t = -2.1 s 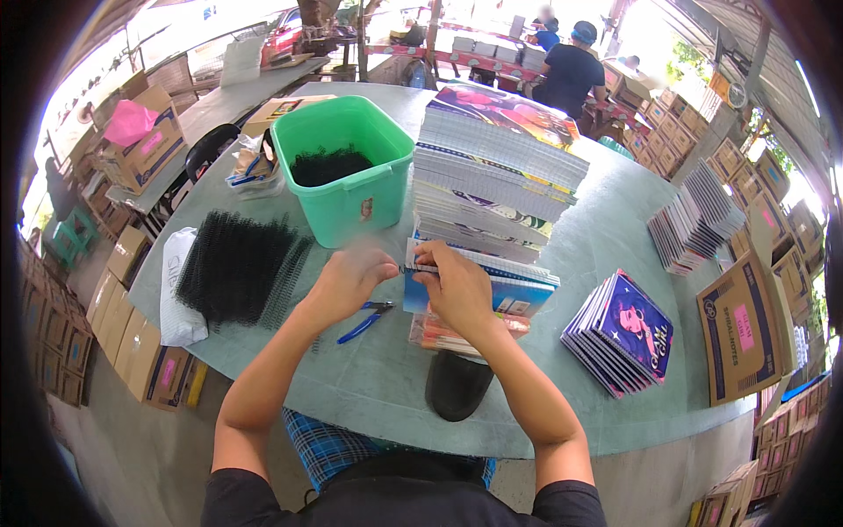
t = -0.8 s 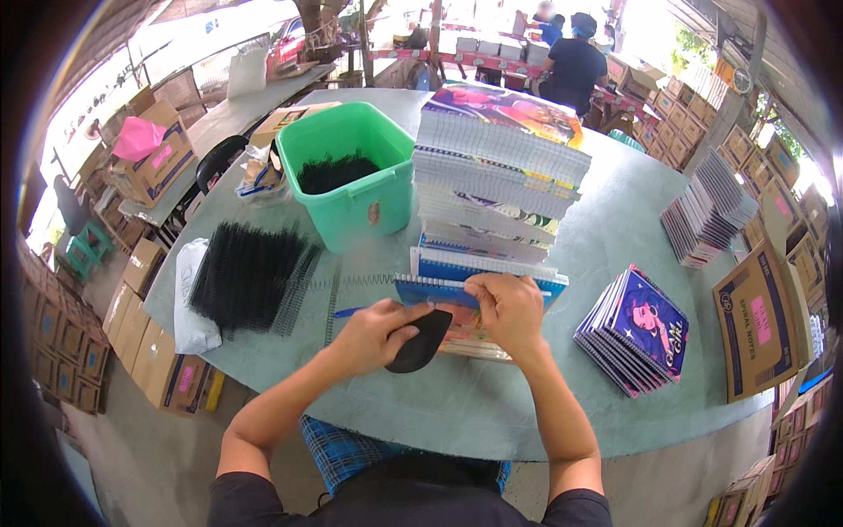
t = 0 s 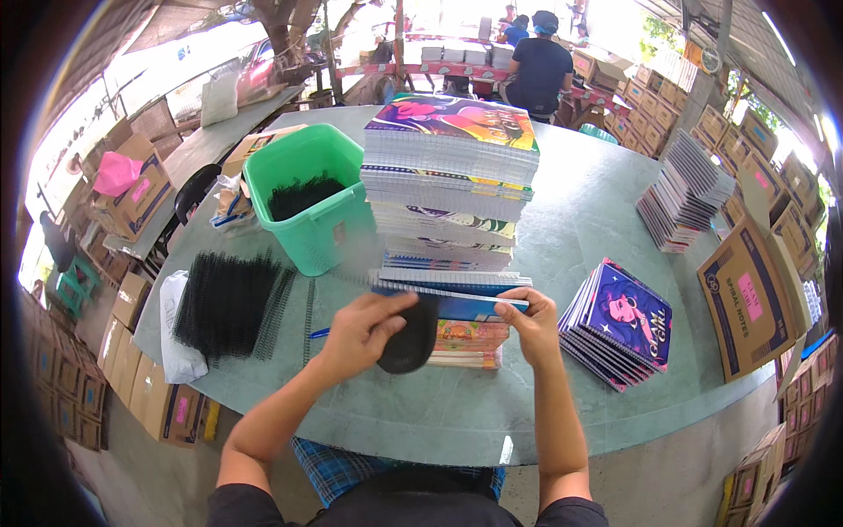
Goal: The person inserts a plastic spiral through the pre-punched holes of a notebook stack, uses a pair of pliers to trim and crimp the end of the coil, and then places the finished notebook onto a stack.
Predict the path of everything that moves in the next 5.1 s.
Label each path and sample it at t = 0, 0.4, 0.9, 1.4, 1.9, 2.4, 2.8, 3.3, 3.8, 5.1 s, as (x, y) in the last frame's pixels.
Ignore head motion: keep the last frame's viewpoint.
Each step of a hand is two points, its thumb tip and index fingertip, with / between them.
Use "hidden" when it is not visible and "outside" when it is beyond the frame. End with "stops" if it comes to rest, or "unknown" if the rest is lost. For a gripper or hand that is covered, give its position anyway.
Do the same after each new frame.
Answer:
black rubber pad: (410, 333) (419, 304) (416, 281) (451, 304) (469, 366) (440, 397) stops
blue-handled pliers: (320, 333) (320, 333) (320, 333) (320, 333) (320, 333) (320, 333) (320, 333) (350, 341) (331, 330) (330, 335)
colorful notebook with blue back: (458, 303) (466, 306) (468, 310) (486, 307) (440, 305) (421, 308) (419, 304) (436, 313) (427, 307) (442, 306)
black spiral coil: (402, 286) (450, 289) (463, 298) (488, 293) (432, 291) (419, 296) (420, 289) (364, 296) (453, 281) (460, 299)
left hand: (385, 304)/(391, 278) (402, 302)/(404, 280) (417, 298)/(420, 271) (441, 305)/(450, 281) (458, 356)/(470, 334) (492, 315)/(500, 294) (509, 318)/(510, 305) (348, 352)/(346, 330) (359, 332)/(369, 326) (350, 316)/(378, 329)
right hand: (494, 307)/(496, 298) (492, 305)/(487, 299) (498, 306)/(486, 301) (522, 288)/(506, 310) (500, 300)/(487, 308) (493, 322)/(490, 321) (497, 325)/(496, 322) (371, 303)/(372, 282) (378, 285)/(357, 269) (379, 289)/(383, 278)

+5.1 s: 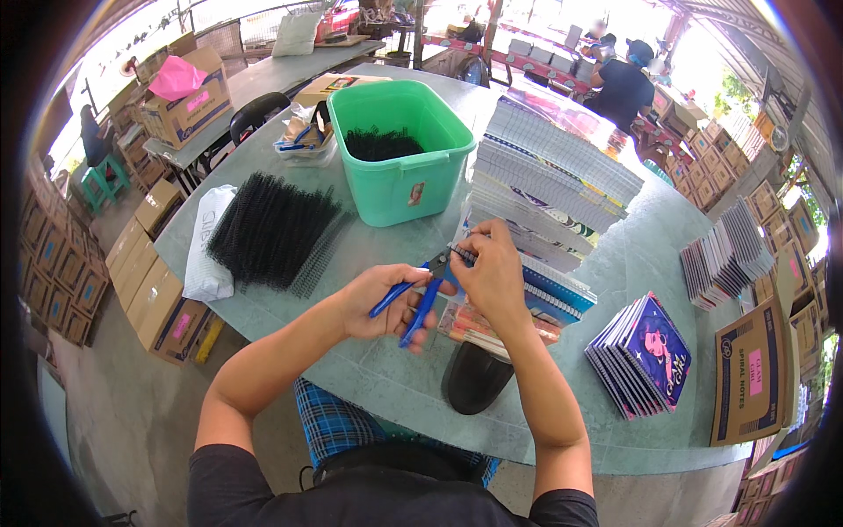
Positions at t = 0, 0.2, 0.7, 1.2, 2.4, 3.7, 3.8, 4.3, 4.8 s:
blue-handled pliers: (420, 290) (412, 277) (375, 116) (447, 195) (415, 318) stops
colorful notebook with blue back: (524, 290) (524, 292) (500, 300) (665, 352) stops
colorful notebook with blue back: (566, 278) (566, 278) (566, 278) (566, 278) (546, 291) (544, 290) (541, 290) (538, 287) (536, 284)
black spiral coil: (533, 289) (536, 293) (481, 295) (656, 337) (642, 323) stops
black spiral coil: (355, 279) (355, 279) (355, 279) (355, 279) (354, 222) (439, 263) (440, 258) (428, 263) (434, 260)
left hand: (423, 275)/(444, 296) (416, 285)/(412, 279) (388, 131)/(376, 125) (438, 201)/(425, 175) (357, 227)/(358, 210) (455, 267)/(449, 263) (452, 264)/(445, 255) (440, 283)/(434, 265) (451, 255)/(447, 261)
right hand: (456, 257)/(462, 247) (457, 262)/(460, 252) (512, 313)/(510, 292) (661, 326)/(672, 323) (469, 272)/(476, 252) (458, 276)/(468, 265) (455, 273)/(461, 259) (463, 280)/(460, 264) (465, 283)/(460, 265)

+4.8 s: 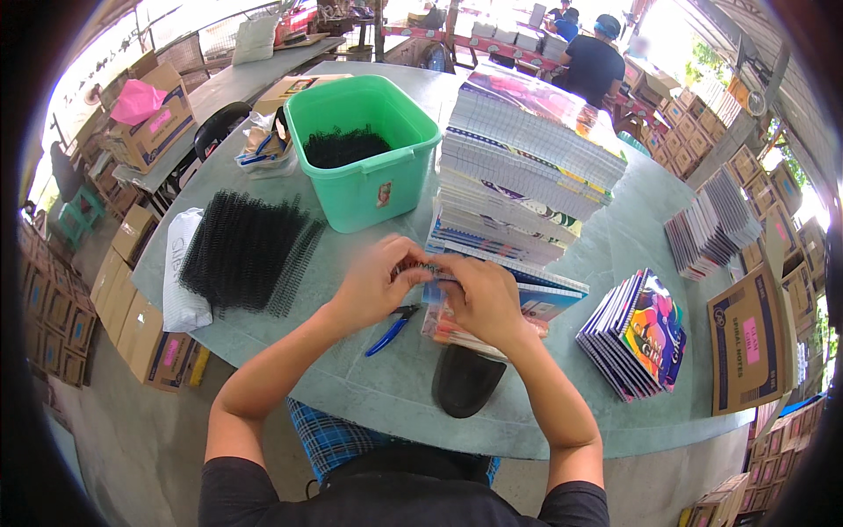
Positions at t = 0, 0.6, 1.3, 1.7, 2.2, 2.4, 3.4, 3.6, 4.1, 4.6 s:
black rubber pad: (466, 381) (466, 381) (408, 263) (438, 319) (441, 265) (458, 266) (485, 250) (486, 254) (522, 277) (472, 386)
colorful notebook with blue back: (519, 292) (518, 291) (490, 283) (486, 284) (503, 296) (499, 286) (505, 289) (510, 291) (531, 298) (461, 277)
black spiral coil: (408, 266) (388, 256) (418, 259) (435, 261) (480, 282) (352, 256) (509, 277) (515, 282) (401, 249) (461, 260)
left hand: (426, 260)/(423, 266) (447, 348)/(445, 320) (398, 280)/(410, 238) (421, 303)/(444, 274) (431, 273)/(449, 242) (447, 279)/(469, 252) (470, 254)/(486, 220) (482, 277)/(506, 253) (517, 291)/(535, 265) (544, 318)/(563, 295)
right hand: (444, 287)/(437, 269) (442, 263)/(444, 248) (486, 282)/(488, 272) (484, 288)/(484, 276) (540, 308)/(545, 296) (547, 287)/(539, 284) (542, 290)/(535, 285) (557, 290)/(536, 289) (562, 294)/(544, 298) (535, 309)/(531, 292)

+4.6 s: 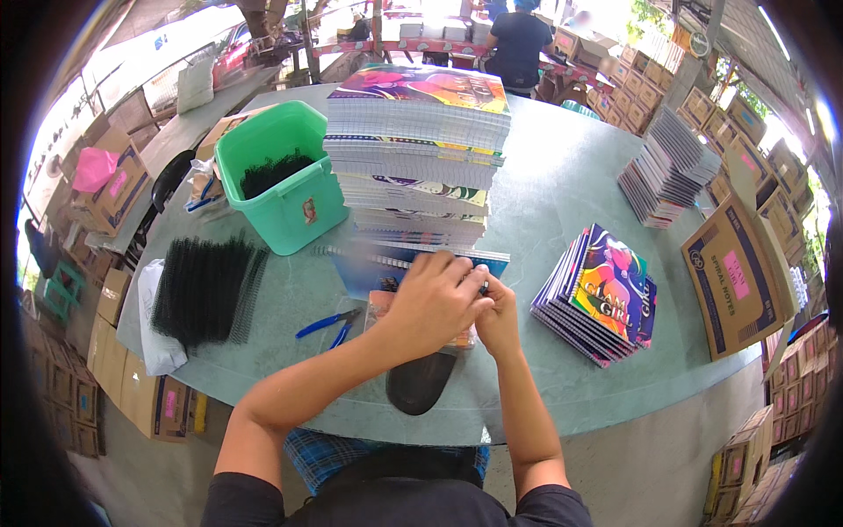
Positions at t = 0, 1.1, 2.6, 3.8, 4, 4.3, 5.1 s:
blue-handled pliers: (332, 324) (311, 321) (303, 242) (299, 302) (315, 311) (321, 311) (275, 322)
colorful notebook with blue back: (389, 275) (407, 281) (410, 279) (614, 285) (610, 282) (607, 277) (603, 288)
colorful notebook with blue back: (487, 261) (487, 261) (487, 261) (487, 261) (487, 261) (487, 261) (417, 295)
black spiral coil: (382, 258) (427, 259) (435, 271) (649, 305) (643, 305) (639, 292) hidden
left hand: (467, 298)/(481, 271) (324, 334)/(319, 321) (330, 244)/(327, 245) (307, 308)/(300, 292) (318, 316)/(312, 301) (328, 318)/(315, 296) (353, 323)/(352, 292)
right hand: (466, 291)/(458, 275) (347, 263)/(342, 247) (346, 282)/(340, 269) (647, 317)/(643, 298) (642, 312)/(639, 295) (623, 288)/(628, 270) (477, 265)/(513, 222)

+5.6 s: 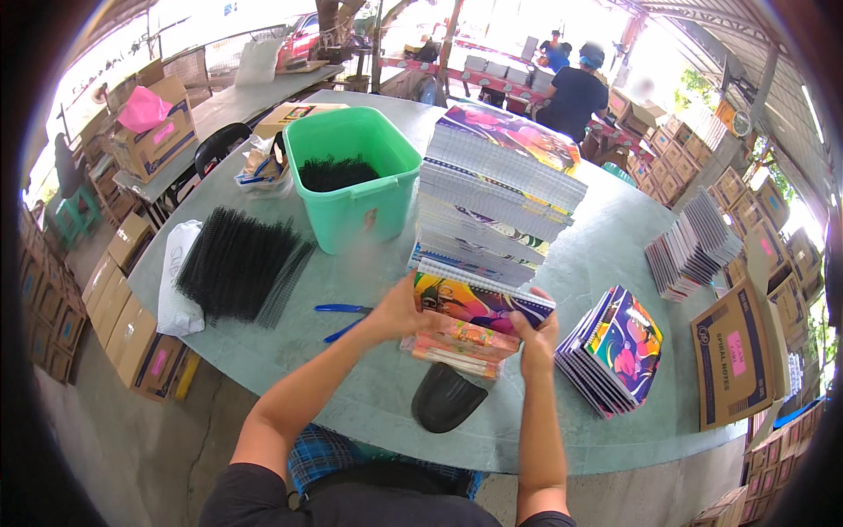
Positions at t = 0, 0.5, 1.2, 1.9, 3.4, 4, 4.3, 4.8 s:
black rubber pad: (447, 398) (447, 398) (447, 398) (447, 398) (447, 400) (372, 279) (388, 279) (412, 271)
colorful notebook with blue back: (481, 303) (473, 302) (476, 307) (491, 311) (479, 314) (454, 305) (464, 305) (468, 306)
black spiral coil: hidden (282, 279) (326, 345) (398, 289) (365, 278) (410, 281) (427, 283) (450, 288)
left hand: (440, 311)/(429, 272) (282, 300)/(271, 300) (338, 278)/(346, 260) (400, 289)/(394, 284) (438, 387)/(438, 362) (370, 297)/(373, 276) (374, 287)/(380, 260) (409, 303)/(419, 278)
right hand: (516, 309)/(532, 292) (540, 294)/(539, 292) (412, 291)/(420, 284) (414, 289)/(413, 275) (404, 289)/(407, 277) (458, 294)/(461, 285) (462, 303)/(459, 294) (491, 319)/(490, 305)

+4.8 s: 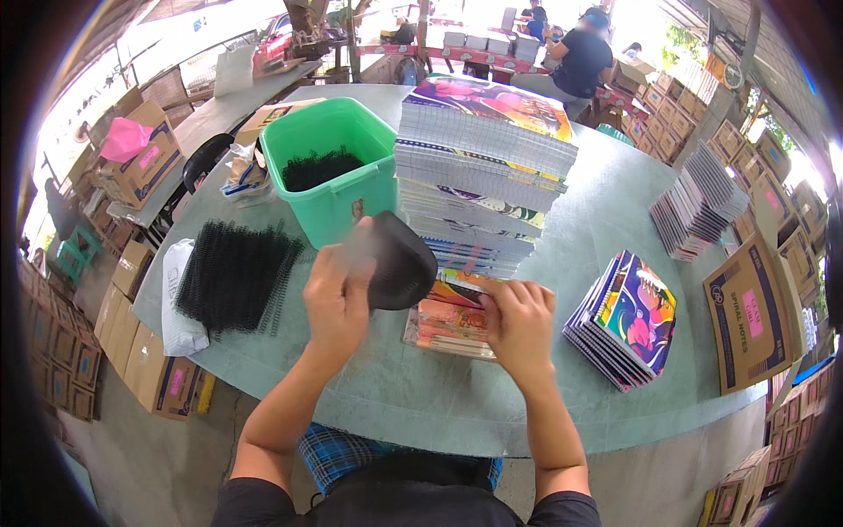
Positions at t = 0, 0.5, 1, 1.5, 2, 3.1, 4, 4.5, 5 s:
black rubber pad: (396, 263) (426, 267) (455, 294) (462, 275) (490, 280) (454, 369) stops
blue-handled pliers: (351, 315) (351, 315) (351, 315) (351, 315) (351, 315) (351, 315) (357, 308) (359, 290) (359, 322)
colorful notebook with blue back: (468, 290) (481, 291) (488, 298) (494, 294) (514, 298) (439, 282) (464, 287) (462, 292) (476, 294)
black spiral coil: (444, 274) (469, 272) (357, 272) (497, 286) (387, 254) (437, 266) (492, 279) (490, 288) (491, 296)
left hand: (400, 296)/(408, 269) (419, 284)/(433, 253) (436, 292)/(453, 268) (449, 279)/(463, 251) (479, 293)/(497, 267) (519, 307)/(525, 296) (377, 310)/(384, 306) (379, 299)/(371, 300) (377, 293)/(405, 313)
right hand: (491, 302)/(488, 287) (517, 277)/(517, 279) (510, 292)/(511, 287) (535, 289)/(516, 286) (548, 286)/(512, 284) (511, 312)/(513, 297) (412, 265)/(405, 247) (402, 272)/(388, 262) (401, 270)/(408, 260)

